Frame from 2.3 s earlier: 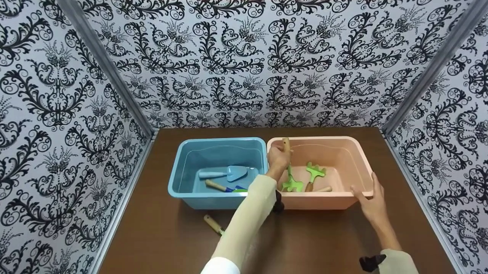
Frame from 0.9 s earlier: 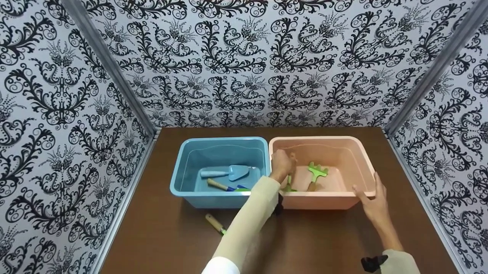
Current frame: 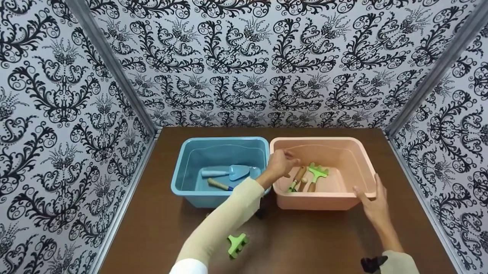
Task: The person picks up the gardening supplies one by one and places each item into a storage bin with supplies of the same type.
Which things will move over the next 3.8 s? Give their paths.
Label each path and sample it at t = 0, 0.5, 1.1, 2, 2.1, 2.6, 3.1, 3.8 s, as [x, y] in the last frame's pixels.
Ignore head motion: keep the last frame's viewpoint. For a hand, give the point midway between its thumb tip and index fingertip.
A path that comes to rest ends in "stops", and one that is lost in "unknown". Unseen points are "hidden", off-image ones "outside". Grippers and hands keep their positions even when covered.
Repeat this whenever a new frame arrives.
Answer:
left hand: [299, 161] [297, 166] [292, 179] [284, 200] [282, 202] [275, 211] [264, 218] [245, 222]

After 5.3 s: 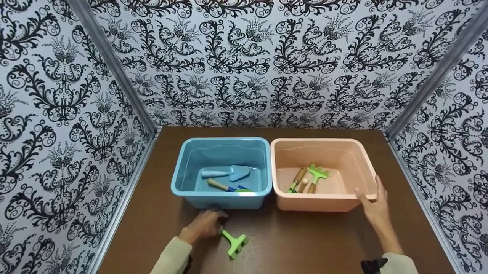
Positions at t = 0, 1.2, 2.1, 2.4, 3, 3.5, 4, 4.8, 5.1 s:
green hand rake with wooden handle: [224, 232] [225, 231] [245, 230] [251, 230] [260, 226] [268, 218] [276, 204] [286, 182] [292, 173]
left hand: [225, 225] [227, 233] [245, 235] [251, 235] [261, 230] [270, 223] [277, 210] [287, 187] [294, 179]

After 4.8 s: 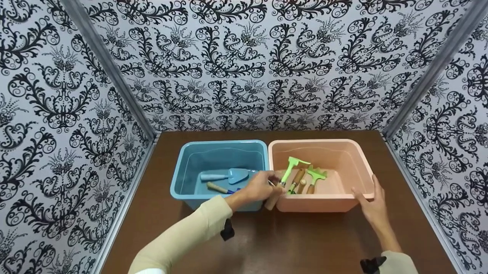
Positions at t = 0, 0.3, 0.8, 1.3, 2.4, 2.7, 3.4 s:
green hand rake with wooden handle: [283, 183] [289, 173] [288, 159] [290, 156] [294, 166] [295, 168] [295, 174]
left hand: [285, 188] [292, 179] [292, 163] [295, 161] [299, 172] [299, 175] [300, 182]

